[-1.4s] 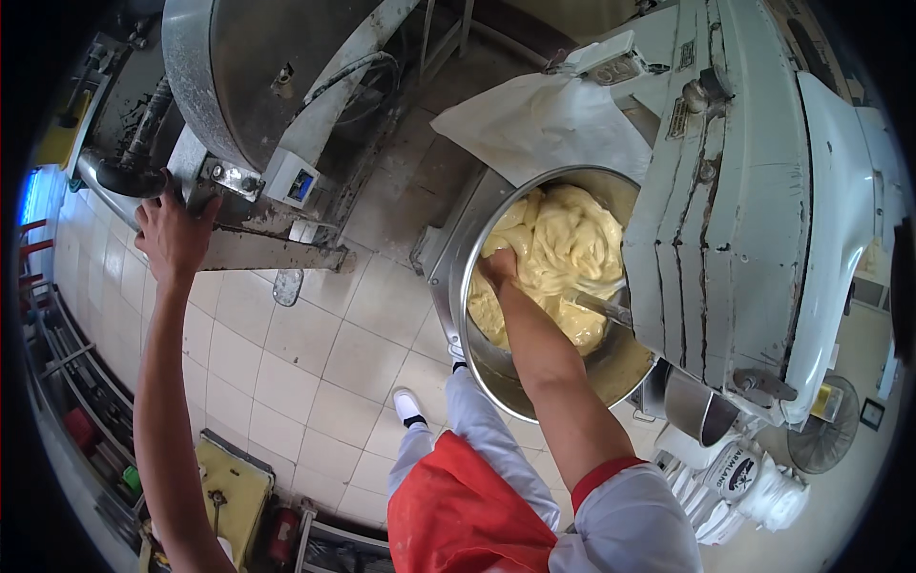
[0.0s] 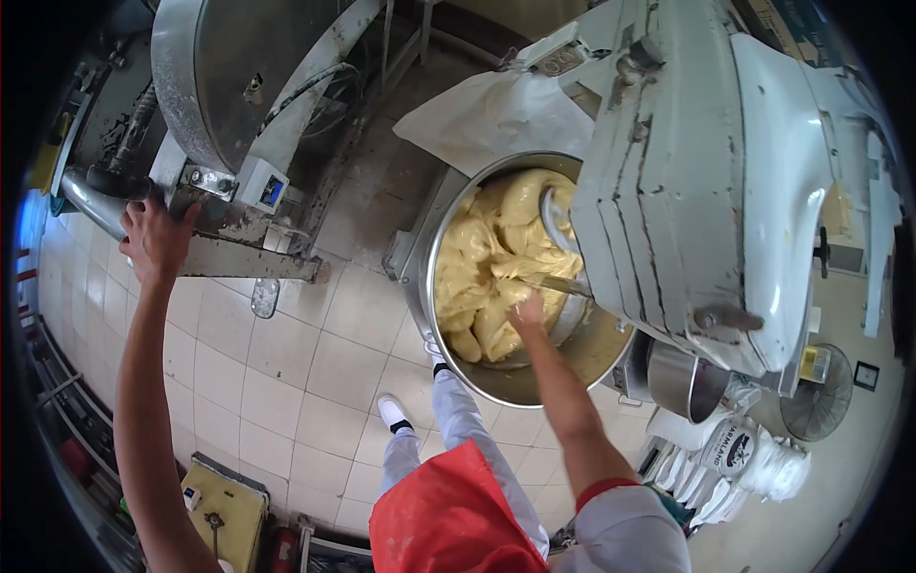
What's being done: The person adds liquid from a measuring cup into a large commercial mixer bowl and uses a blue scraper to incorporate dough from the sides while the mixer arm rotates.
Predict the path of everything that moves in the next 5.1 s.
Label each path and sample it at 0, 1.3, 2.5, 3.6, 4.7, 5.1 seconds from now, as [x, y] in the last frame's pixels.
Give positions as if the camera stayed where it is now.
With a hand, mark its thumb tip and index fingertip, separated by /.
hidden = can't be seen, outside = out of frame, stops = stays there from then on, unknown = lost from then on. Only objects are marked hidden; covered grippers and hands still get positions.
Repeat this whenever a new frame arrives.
left hand: [189, 206]/[153, 198] [190, 214]/[149, 187] [184, 226]/[145, 200] [177, 223]/[132, 197] [180, 197]/[141, 173] [189, 197]/[153, 178]
right hand: [515, 304]/[514, 297] [505, 332]/[507, 334] [510, 308]/[514, 310] [433, 285]/[439, 282] [486, 301]/[487, 292] [513, 330]/[512, 324]

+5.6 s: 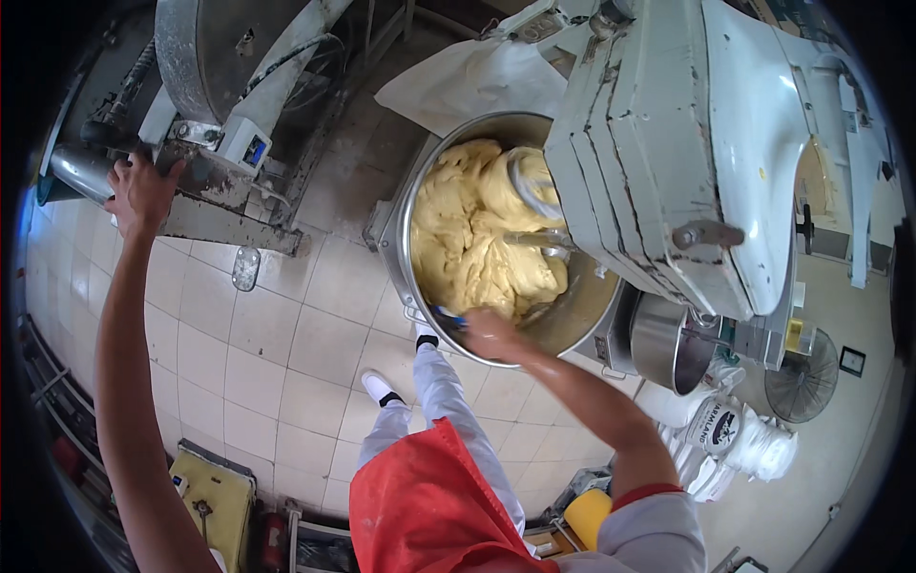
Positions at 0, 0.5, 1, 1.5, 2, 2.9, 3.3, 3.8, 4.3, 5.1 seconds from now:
blue plastic dough scraper: [451, 319] [437, 292] [426, 269] [424, 279] hidden hidden [472, 334] [436, 220] [503, 159] [430, 270]
left hand: [174, 164]/[138, 154] [172, 165]/[130, 140] [176, 156]/[140, 137] [177, 160]/[139, 138] [163, 173]/[120, 148] [176, 165]/[135, 142] [171, 177]/[128, 149] [180, 171]/[134, 144] stops
right hand: [473, 324]/[475, 321] [425, 247]/[426, 247] [440, 274]/[441, 272] [423, 292]/[431, 295] [413, 194]/[419, 194] [425, 202]/[430, 209] [467, 337]/[457, 328] [439, 230]/[439, 228] [477, 168]/[482, 169] [442, 281]/[449, 265]

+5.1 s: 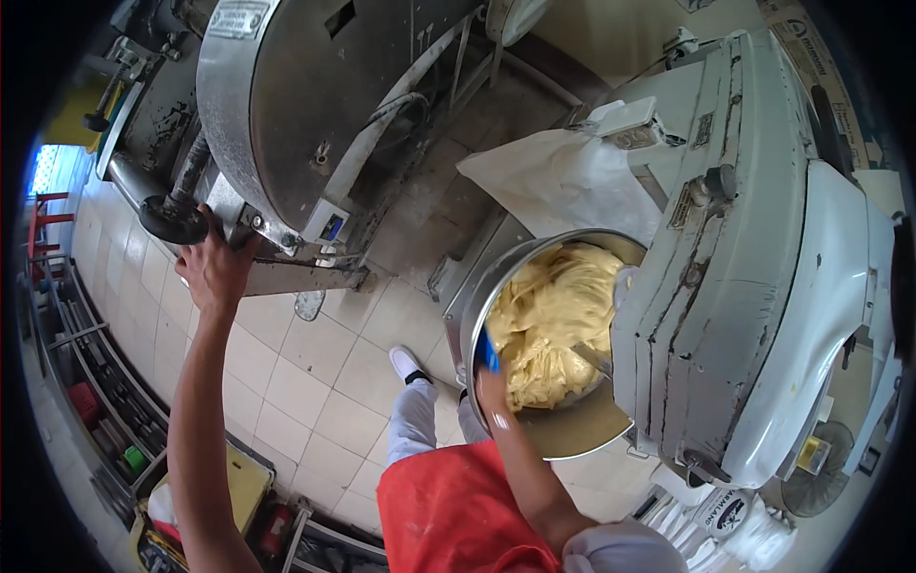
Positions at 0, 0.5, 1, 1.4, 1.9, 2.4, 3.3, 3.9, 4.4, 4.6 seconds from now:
blue plastic dough scraper: [487, 351] [508, 310] [502, 323] [544, 273] [568, 259] [487, 330] [496, 398] [489, 327] [485, 372] [490, 376]
right hand: [496, 364]/[505, 348] [515, 329]/[516, 321] [508, 339]/[512, 328] [520, 307]/[515, 308] [547, 267]/[548, 263] [481, 333]/[482, 328] [509, 405]/[503, 392] [485, 325]/[486, 324] [487, 380]/[494, 383] [469, 346]/[469, 342]

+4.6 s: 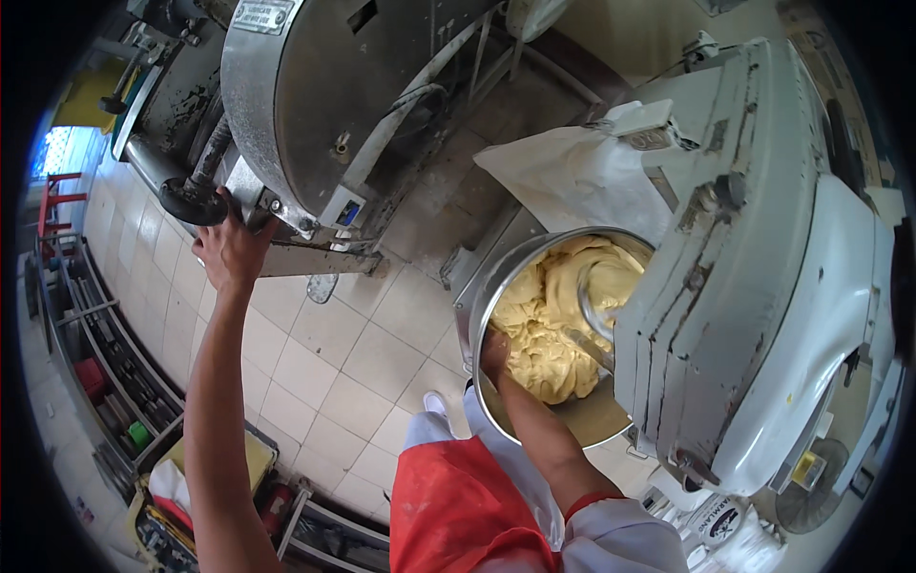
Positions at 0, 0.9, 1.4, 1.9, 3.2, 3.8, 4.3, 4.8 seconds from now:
blue plastic dough scraper: [497, 366] [516, 384] [536, 367] [563, 423] [535, 375] [498, 364] [507, 363] [518, 361]
left hand: [270, 221]/[224, 185] [274, 212]/[233, 198] [276, 210]/[240, 196] [272, 216]/[238, 209] [271, 212]/[234, 195] [271, 209]/[230, 182] [259, 220]/[215, 188] [275, 194]/[233, 167]
right hand: [478, 336]/[479, 332] [510, 381]/[515, 366] [515, 365]/[525, 356] [565, 418]/[561, 400] [529, 377]/[545, 370] [495, 370]/[502, 369] [491, 337]/[493, 339] [513, 363]/[519, 357]

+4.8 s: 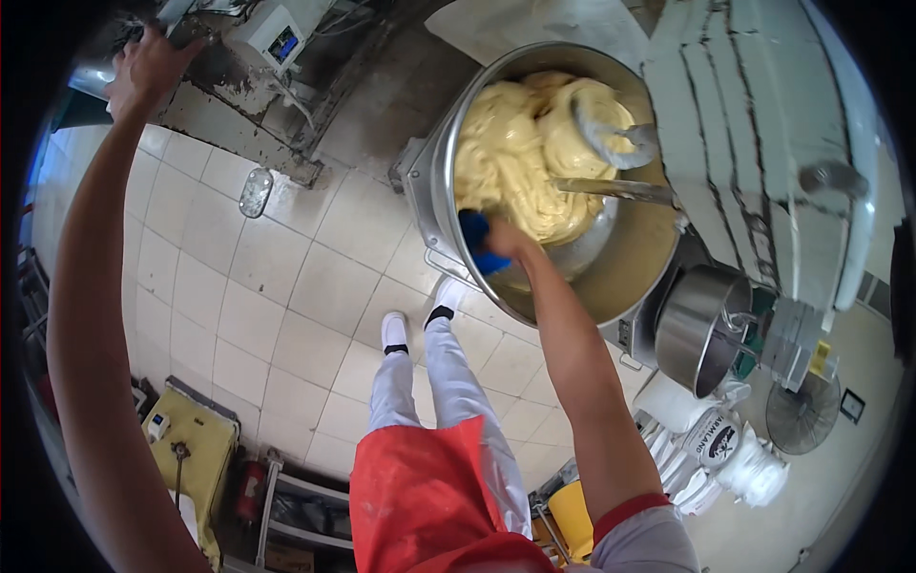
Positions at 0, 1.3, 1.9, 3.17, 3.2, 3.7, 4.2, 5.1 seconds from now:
blue plastic dough scraper: [482, 241] hidden hidden [430, 159] [452, 164] [457, 231] hidden hidden
left hand: [188, 50]/[150, 36] [179, 57]/[138, 36] [181, 60]/[141, 49] [179, 66]/[136, 46] [186, 59]/[143, 39] [180, 62]/[144, 60] [184, 62]/[139, 41] [183, 69]/[141, 43]
right hand: [477, 242]/[483, 236] [441, 157]/[446, 156] [447, 223]/[451, 222] [451, 159]/[450, 157] [454, 170]/[451, 167] [453, 243]/[452, 240] [441, 137]/[448, 137] [473, 125]/[476, 132]

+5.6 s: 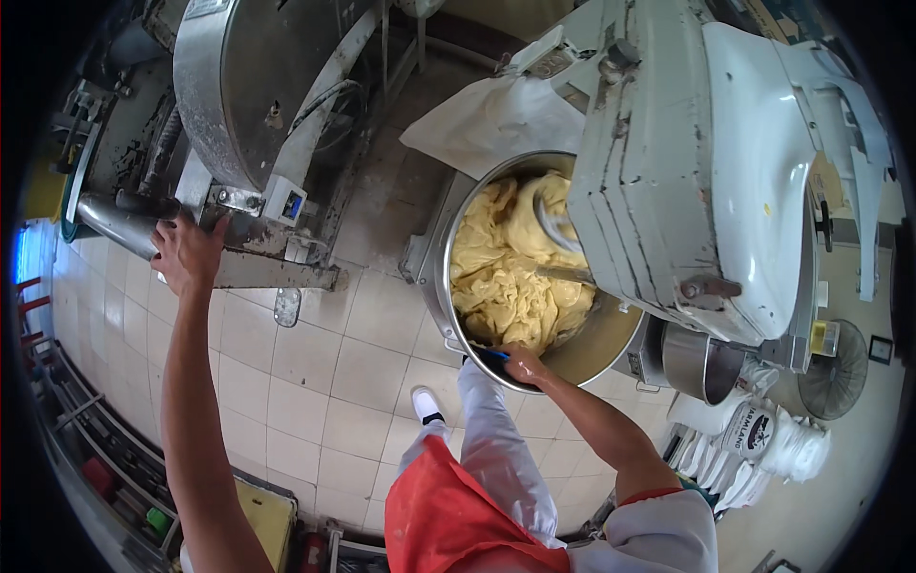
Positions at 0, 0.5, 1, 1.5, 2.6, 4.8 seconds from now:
blue plastic dough scraper: [492, 354] [482, 350] [473, 347] [441, 267] hidden hidden
left hand: [219, 223]/[180, 218] [215, 229]/[167, 208] [219, 226]/[177, 216] [213, 226]/[164, 205] [220, 215]/[173, 192] [208, 222]/[164, 193]
right hand: [501, 359]/[486, 348] [453, 244]/[456, 249] [488, 348]/[482, 338] [442, 267]/[446, 271] [457, 235]/[471, 221] [467, 311]/[472, 309]

